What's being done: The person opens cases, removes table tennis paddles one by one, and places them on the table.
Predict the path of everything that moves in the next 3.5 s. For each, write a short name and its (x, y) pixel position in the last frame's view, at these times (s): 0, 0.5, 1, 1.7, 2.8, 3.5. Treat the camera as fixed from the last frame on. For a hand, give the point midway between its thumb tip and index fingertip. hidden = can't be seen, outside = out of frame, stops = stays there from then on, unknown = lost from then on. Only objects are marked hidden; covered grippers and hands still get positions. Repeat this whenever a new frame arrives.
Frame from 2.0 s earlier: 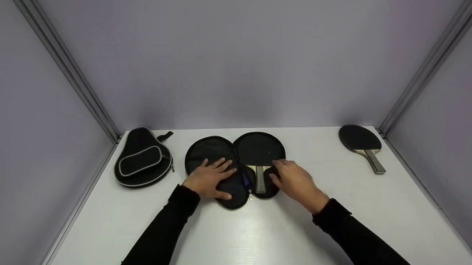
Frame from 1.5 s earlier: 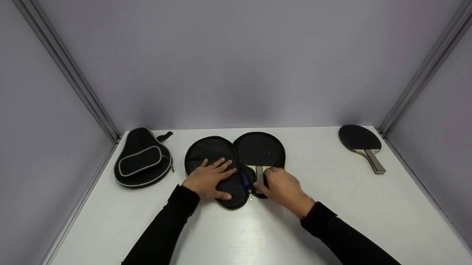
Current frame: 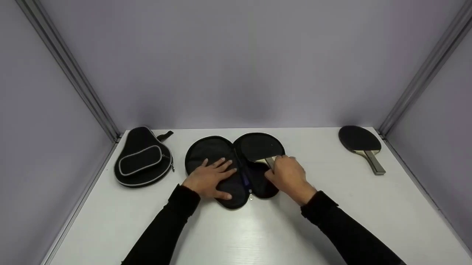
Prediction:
black table tennis paddle: (263, 152) (268, 148) (270, 146) (291, 138) (322, 141) hidden
right hand: (276, 170) (288, 162) (293, 161) (310, 155) (334, 160) unknown

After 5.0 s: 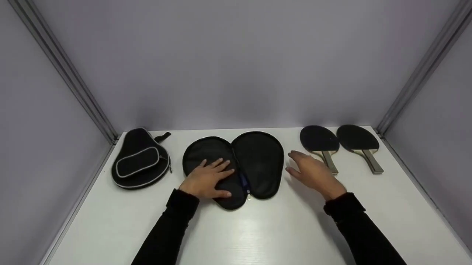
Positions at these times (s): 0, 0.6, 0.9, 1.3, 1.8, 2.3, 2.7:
left hand: (233, 181) (228, 174) (217, 157) (196, 148) (193, 146) (199, 136) unknown
right hand: (289, 160) (273, 180) (273, 183) (272, 184) stops

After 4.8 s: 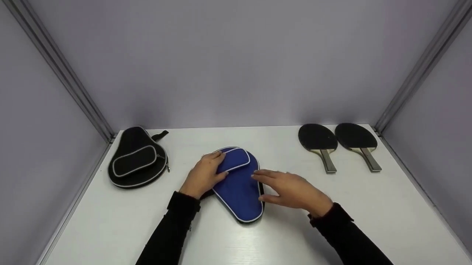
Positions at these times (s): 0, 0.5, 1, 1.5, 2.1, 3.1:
blue paddle case with black lining: (237, 181) (237, 183) (242, 179) (251, 167) (268, 153) hidden
right hand: (258, 186) (244, 214) (248, 209) (253, 194) (264, 177) unknown

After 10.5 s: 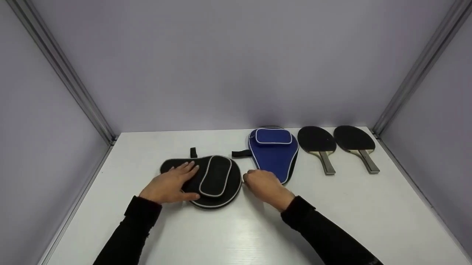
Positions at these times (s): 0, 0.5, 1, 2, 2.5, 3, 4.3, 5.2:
black paddle case with white piping: (205, 180) (204, 177) (206, 171) (210, 172) (210, 184) (211, 186) (214, 176) (213, 173)
left hand: (200, 180) (200, 176) (203, 172) (204, 182) (208, 194) (209, 197) (219, 184) (221, 179)
right hand: (248, 181) (246, 186) (234, 195) (249, 179) (253, 173) (252, 173) (239, 185) (231, 197)

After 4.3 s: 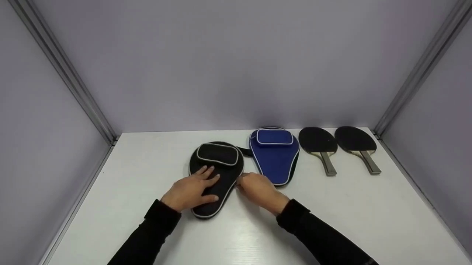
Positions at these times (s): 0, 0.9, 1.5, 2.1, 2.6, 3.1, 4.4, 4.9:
black paddle case with white piping: (215, 177) (214, 174) (212, 173) (205, 176) (203, 184) (204, 185) (203, 178) (203, 178)
right hand: (240, 186) (233, 198) (234, 203) (250, 187) (254, 179) (253, 179) (255, 185) (245, 192)

